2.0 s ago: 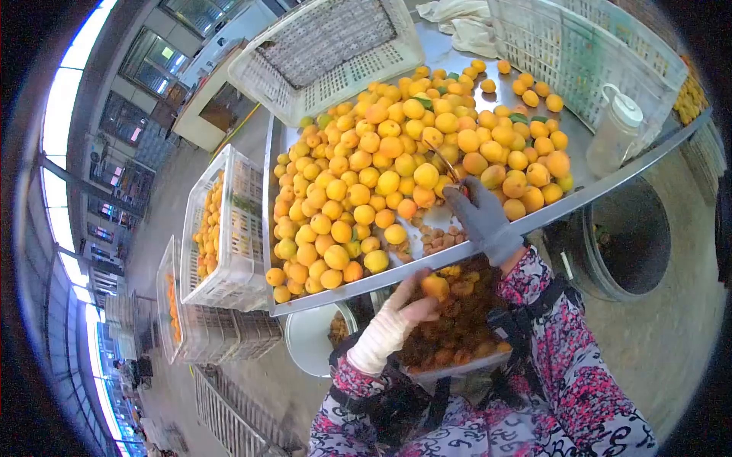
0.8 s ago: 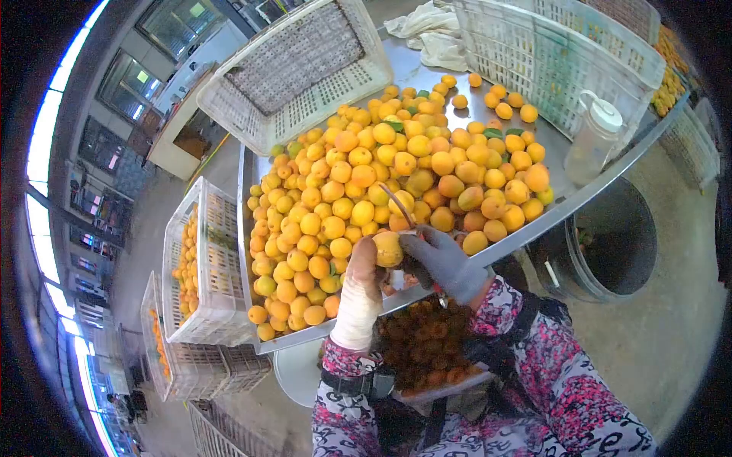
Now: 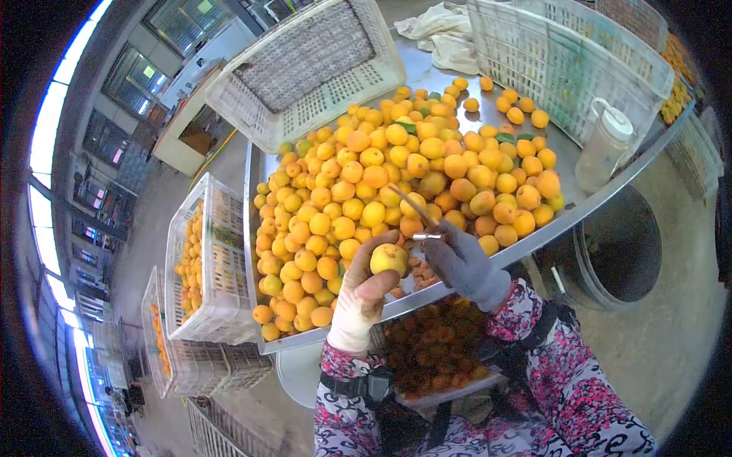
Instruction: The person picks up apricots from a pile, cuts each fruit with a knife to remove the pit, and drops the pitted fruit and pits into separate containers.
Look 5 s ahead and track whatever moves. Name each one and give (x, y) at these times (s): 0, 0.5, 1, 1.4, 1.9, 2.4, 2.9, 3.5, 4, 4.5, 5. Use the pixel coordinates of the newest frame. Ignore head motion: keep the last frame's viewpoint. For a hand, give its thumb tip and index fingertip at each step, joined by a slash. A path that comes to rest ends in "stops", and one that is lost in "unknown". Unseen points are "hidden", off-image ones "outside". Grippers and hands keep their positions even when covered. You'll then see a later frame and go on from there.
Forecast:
curved knife with red handle: (430, 227) (414, 245) (414, 238) (426, 230) (433, 220) (410, 263) (409, 257) (412, 261) (405, 260) (403, 269) (398, 265)
yellow-orange apricot: (389, 260) (397, 269) (401, 263) (403, 252) (398, 256) (369, 255) (379, 248) (385, 249) (373, 249) (385, 253) (382, 257)
left hand: (391, 270)/(390, 238) (401, 285)/(409, 259) (412, 275)/(400, 247) (414, 263)/(390, 232) (408, 276)/(396, 236) (381, 267)/(368, 230) (376, 254)/(382, 233) (389, 256)/(387, 235) (366, 251)/(376, 236) (365, 243)/(388, 236) (367, 249)/(396, 243)
right hand: (425, 242)/(421, 239) (409, 259)/(416, 259) (410, 252)/(425, 250) (414, 239)/(417, 241) (420, 244)/(423, 238) (406, 279)/(419, 275) (401, 271)/(412, 257) (401, 273)/(407, 262) (399, 275)/(409, 271) (396, 278)/(409, 267) (389, 279)/(391, 272)

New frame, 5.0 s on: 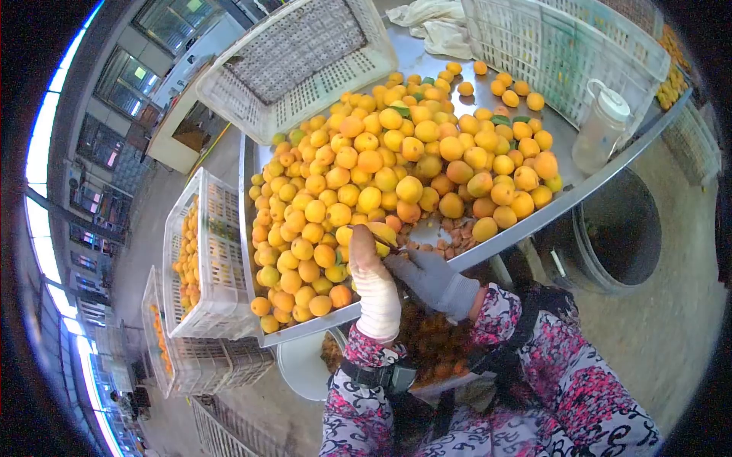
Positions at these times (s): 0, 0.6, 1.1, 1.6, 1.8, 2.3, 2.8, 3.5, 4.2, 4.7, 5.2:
curved knife with red handle: (396, 249) (420, 219) (419, 207) (416, 214) (417, 213) (432, 211) (455, 190) (434, 203) (471, 189) (485, 178) (481, 173)
yellow-orange apricot: (379, 239) (406, 248) (399, 233) (400, 249) (403, 251) (422, 257) (436, 231) (414, 255) (421, 265) (421, 274) (417, 266)
left hand: (363, 231)/(392, 225) (418, 251)/(404, 227) (400, 235)/(403, 221) (365, 230)/(393, 218) (371, 228)/(399, 219) (350, 231)/(388, 218) (427, 258)/(408, 224) (414, 241)/(425, 229) (398, 241)/(434, 246) (407, 245)/(436, 262) (405, 236)/(437, 252)
right hand: (386, 263)/(388, 257) (404, 230)/(408, 233) (402, 219)/(413, 223) (397, 228)/(408, 219) (392, 238)/(404, 224) (410, 241)/(412, 235) (435, 204)/(434, 207) (419, 219)/(417, 220) (435, 186)/(441, 207) (472, 161)/(473, 205) (458, 160)/(460, 194)

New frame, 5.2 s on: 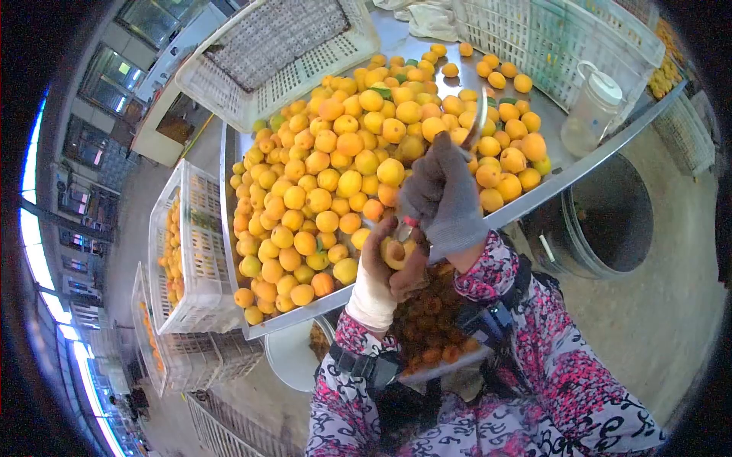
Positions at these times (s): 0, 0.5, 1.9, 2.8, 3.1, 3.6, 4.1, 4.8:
curved knife with red handle: (463, 152) (386, 237) (417, 186) (408, 203) (406, 207) (412, 206) (401, 217) (376, 250)
yellow-orange apricot: (398, 251) (378, 242) hidden hidden hidden hidden hidden hidden
greenish-yellow apricot: (345, 271) (345, 271) (345, 267) (366, 226) (362, 229) (367, 233) (360, 225) (337, 238)
left hand: (384, 220)/(418, 236) (366, 218)/(392, 209) (353, 275)/(328, 262) (378, 245)/(349, 200) (380, 250)/(343, 199) (380, 254)/(353, 204) (357, 237)/(345, 203) (306, 240)/(351, 215)
right hand: (437, 138)/(440, 174) (389, 253)/(391, 228) (402, 206)/(413, 196) (388, 229)/(372, 217) (382, 232)/(374, 219) (387, 224)/(381, 223) (378, 231)/(377, 222) (364, 266)/(371, 251)

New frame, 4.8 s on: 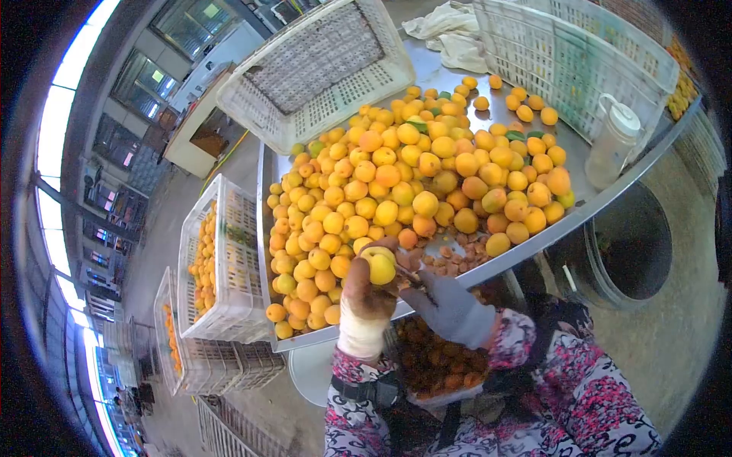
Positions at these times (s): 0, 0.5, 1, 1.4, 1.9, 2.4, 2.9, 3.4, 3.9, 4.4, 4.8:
curved knife with red handle: (412, 278) (418, 269) (419, 262) (414, 265) (417, 262) (420, 259) (420, 250) (420, 258) (414, 266) (416, 266) (422, 267)
greenish-yellow apricot: (377, 265) (395, 250) (397, 249) (394, 249) (398, 249) (403, 249) (403, 246) (403, 250) (399, 257) (402, 258) (405, 259)
left hand: (350, 265)/(391, 245) (387, 251)/(408, 241) (391, 251)/(411, 243) (394, 255)/(403, 237) (399, 260)/(396, 240) (393, 250)/(412, 242) (402, 265)/(396, 244) (410, 264)/(403, 243) (381, 252)/(401, 247) (383, 256)/(396, 244) (412, 266)/(407, 249)
right hand: (400, 291)/(407, 278) (404, 278)/(411, 269) (410, 272)/(415, 261) (403, 278)/(410, 269) (408, 274)/(416, 260) (410, 269)/(422, 261) (408, 266)/(416, 262) (412, 268)/(423, 259) (406, 276)/(408, 257) (408, 274)/(409, 268) (413, 275)/(417, 269)

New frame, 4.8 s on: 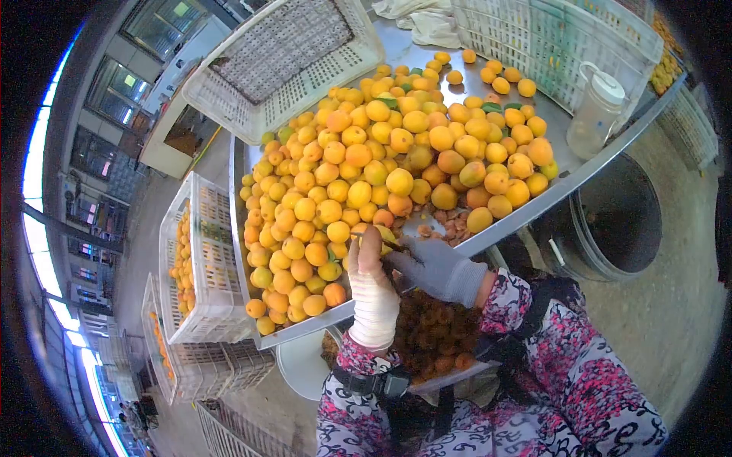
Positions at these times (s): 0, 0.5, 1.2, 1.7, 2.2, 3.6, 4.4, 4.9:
curved knife with red handle: (399, 248) (403, 255) (405, 259) (405, 259) (404, 262) (420, 243) (421, 234) (417, 237)
greenish-yellow apricot: (380, 241) (384, 252) (387, 253) (382, 252) (384, 256) (402, 258) hidden hidden
left hand: (388, 248)/(381, 230) (374, 248)/(390, 240) (388, 273)/(382, 242) (375, 255)/(378, 232) (378, 260)/(375, 232) (405, 285)/(400, 237) (419, 282)/(414, 243) (400, 271)/(386, 232)
right hand: (390, 258)/(394, 251) (400, 267)/(396, 255) (401, 270)/(407, 257) (400, 275)/(408, 258) (401, 278)/(403, 261) (399, 264)/(399, 235) (402, 253)/(405, 245) (388, 243)/(391, 232)

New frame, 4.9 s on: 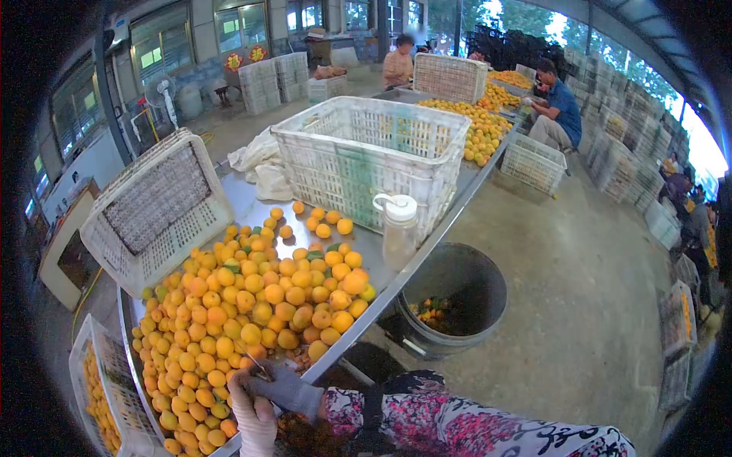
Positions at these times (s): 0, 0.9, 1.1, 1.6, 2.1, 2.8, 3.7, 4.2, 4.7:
curved knife with red handle: (267, 372) (258, 350) (256, 358) (271, 361) (261, 373) (263, 394) (275, 334) (276, 335) (285, 332)
greenish-yellow apricot: hidden (245, 374) (250, 383) (249, 378) (249, 388) (237, 402) (276, 408) stops
left hand: (262, 398)/(242, 372) (246, 380)/(237, 363) (255, 385)/(246, 365) (252, 380)/(246, 370) (231, 373)/(238, 363) (208, 390)/(235, 383) (281, 403)/(278, 386) (245, 389)/(277, 384) (259, 394)/(278, 394)
right hand: (246, 379)/(249, 372) (243, 360)/(249, 357) (238, 375)/(247, 370) (251, 380)/(253, 372) (243, 377)/(246, 376) (250, 414)/(259, 408) (251, 334)/(264, 354) (247, 335)/(262, 356) (268, 321)/(281, 350)

